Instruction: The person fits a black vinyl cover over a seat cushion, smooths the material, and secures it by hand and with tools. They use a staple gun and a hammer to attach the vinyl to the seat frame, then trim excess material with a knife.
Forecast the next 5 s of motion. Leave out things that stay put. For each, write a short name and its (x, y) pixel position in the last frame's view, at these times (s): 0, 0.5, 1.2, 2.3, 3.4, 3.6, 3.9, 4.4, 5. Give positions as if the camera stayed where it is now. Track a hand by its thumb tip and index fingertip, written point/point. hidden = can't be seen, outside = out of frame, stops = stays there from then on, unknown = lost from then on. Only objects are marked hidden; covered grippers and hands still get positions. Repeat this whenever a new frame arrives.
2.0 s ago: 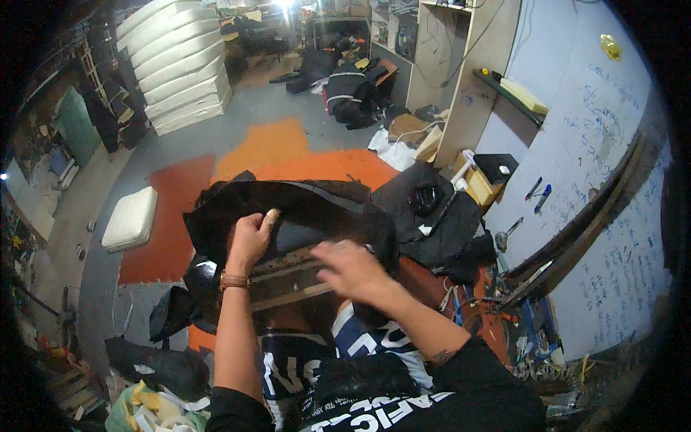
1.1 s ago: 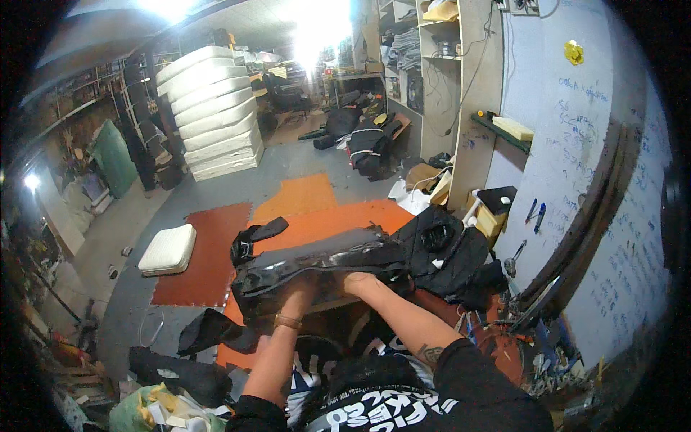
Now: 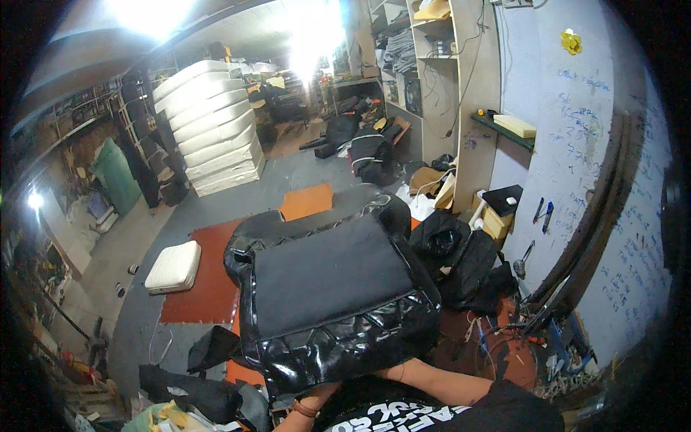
wooden-framed seat with black vinyl cover: (333, 297) (331, 291) (337, 279) (327, 282) (313, 296) (310, 295) (322, 287) (326, 289) (339, 288)
left hand: (341, 369)/(337, 353) (312, 296)/(313, 285) (318, 271)/(305, 262) (364, 294)/(359, 272) (364, 297)/(358, 287) (352, 302)/(349, 291) (315, 316)/(320, 297) (327, 318)/(330, 301) (328, 319)/(340, 304)
right hand: (356, 365)/(349, 353) (346, 299)/(343, 291) (355, 258)/(351, 249) (333, 262)/(343, 248) (343, 283)/(353, 267) (344, 297)/(342, 276) (335, 307)/(336, 291) (342, 274)/(347, 263) (362, 315)/(349, 303)

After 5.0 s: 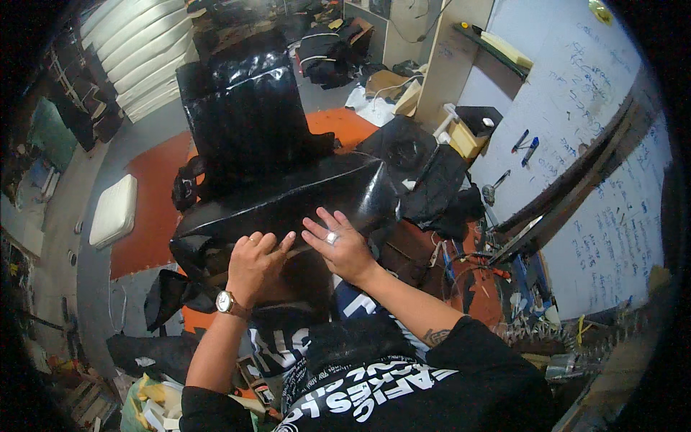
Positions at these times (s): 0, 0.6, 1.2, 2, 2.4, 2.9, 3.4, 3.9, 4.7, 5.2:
wooden-framed seat with black vinyl cover: (289, 214) (283, 214) (297, 196) (322, 202) (289, 212) (293, 220) (299, 209) (292, 215) (295, 212) (298, 213)
left hand: (280, 255)/(293, 235) (281, 258)/(286, 238) (252, 218)/(248, 218) (255, 196)/(253, 220) (279, 210)/(272, 215) (315, 249)/(274, 217) (300, 224)/(279, 199) (303, 238)/(278, 212) (284, 246)/(288, 233) (284, 256)/(295, 242)
right hand: (321, 245)/(304, 232) (321, 258)/(305, 243) (372, 219)/(376, 195) (396, 240)/(396, 236) (318, 208)/(307, 181) (302, 196)/(300, 187) (312, 197)/(300, 187) (305, 203)/(295, 192) (307, 238)/(299, 233) (314, 249)/(304, 245)

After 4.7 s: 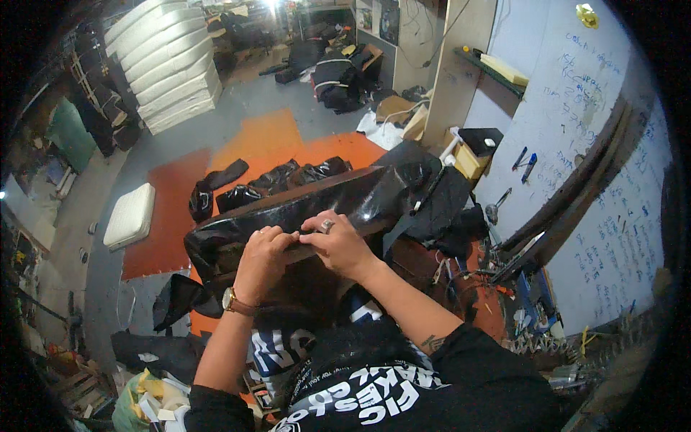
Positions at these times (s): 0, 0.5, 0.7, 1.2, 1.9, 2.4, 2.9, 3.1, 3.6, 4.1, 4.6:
wooden-framed seat with black vinyl cover: (302, 218) (305, 219) (308, 226) (314, 216) (305, 217) (309, 218) (301, 222) (299, 221) (297, 227) (296, 227) (291, 228)
small metal hammer: hidden hidden hidden hidden (465, 336) (465, 336) (460, 339) (458, 341) (510, 256) (307, 264) (305, 255)
left hand: (291, 248)/(296, 237) (290, 257)/(301, 245) (284, 261)/(297, 249) (273, 262)/(288, 250) (261, 263)/(276, 252) (267, 262)/(282, 250) (285, 263)/(300, 253) (287, 265)/(303, 253) (289, 267)/(304, 252) (297, 263)/(309, 252) (298, 262)/(311, 251)
right hand: (313, 242)/(305, 237) (318, 253)/(309, 248) (310, 257)/(303, 251) (459, 237)/(458, 237) (401, 283)/(402, 280) (476, 323)/(479, 326) (459, 348)/(458, 353) (458, 351)/(458, 356) (499, 266)/(506, 262) (346, 278)/(344, 260) (348, 270)/(354, 266)

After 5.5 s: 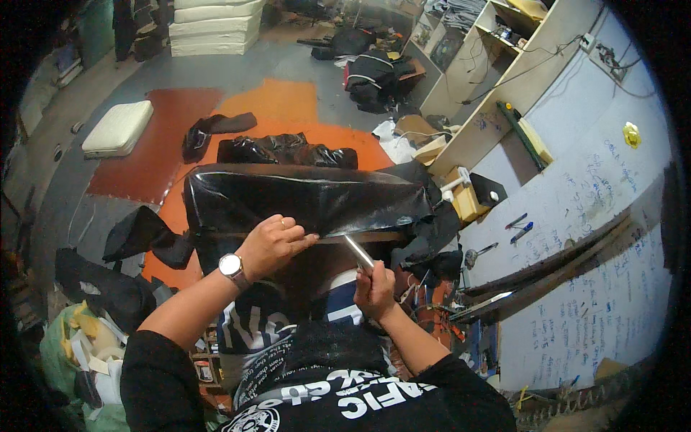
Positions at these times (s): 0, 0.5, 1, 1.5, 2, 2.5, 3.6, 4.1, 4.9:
small metal hammer: (360, 255) (340, 250) (329, 247) (336, 243) (372, 257) (352, 257) (358, 244) (341, 239) (340, 245)
right hand: (350, 269)/(357, 266) (344, 270)/(355, 268) (344, 268)/(352, 254) (338, 266)/(342, 267) (344, 269)/(350, 268) (351, 263)/(359, 261) (353, 266)/(354, 265) (348, 264)/(354, 256) (350, 264)/(358, 249)

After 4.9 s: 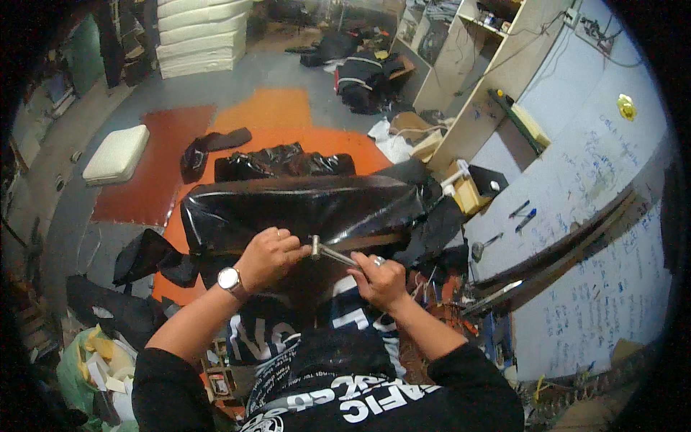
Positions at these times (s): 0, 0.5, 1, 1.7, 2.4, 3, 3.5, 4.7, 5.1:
wooden-framed seat with black vinyl cover: (302, 218) (303, 210) (303, 211) (303, 215) (306, 211) (312, 208) (312, 238) (314, 212) (310, 222)
small metal hammer: (329, 253) (309, 222) (301, 232) (294, 251) (364, 298) (391, 313) hidden hidden hidden
left hand: (295, 256)/(310, 249) (292, 257)/(301, 251) (295, 258)/(306, 253) outside (180, 240)/(179, 221) (186, 236)/(173, 211) (207, 291)/(210, 289) (295, 238)/(306, 223) (298, 247)/(307, 238)
right hand: (349, 269)/(355, 254) (304, 238)/(309, 228) (308, 244)/(309, 227) (308, 247)/(310, 240) (390, 306)/(395, 306) (386, 317)/(393, 311) (398, 303)/(402, 303) (330, 241)/(325, 229) (334, 252)/(327, 243)

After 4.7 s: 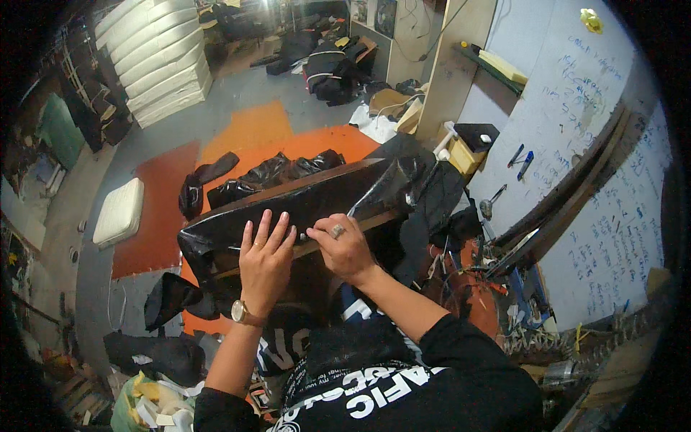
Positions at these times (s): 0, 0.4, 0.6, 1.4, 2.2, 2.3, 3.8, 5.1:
left hand: (287, 247)/(293, 230) (293, 254)/(299, 244) (292, 257)/(298, 247) (315, 274)/(305, 244) (323, 277)/(320, 246) (322, 276)/(320, 245) (320, 278)/(318, 250) (197, 283)/(209, 271)
right hand: (320, 241)/(312, 232) (328, 251)/(318, 243) (326, 252)/(317, 245) (391, 266)/(388, 259) (417, 315)/(424, 310) (419, 316)/(426, 311) (332, 278)/(331, 263) (343, 425)/(314, 430)

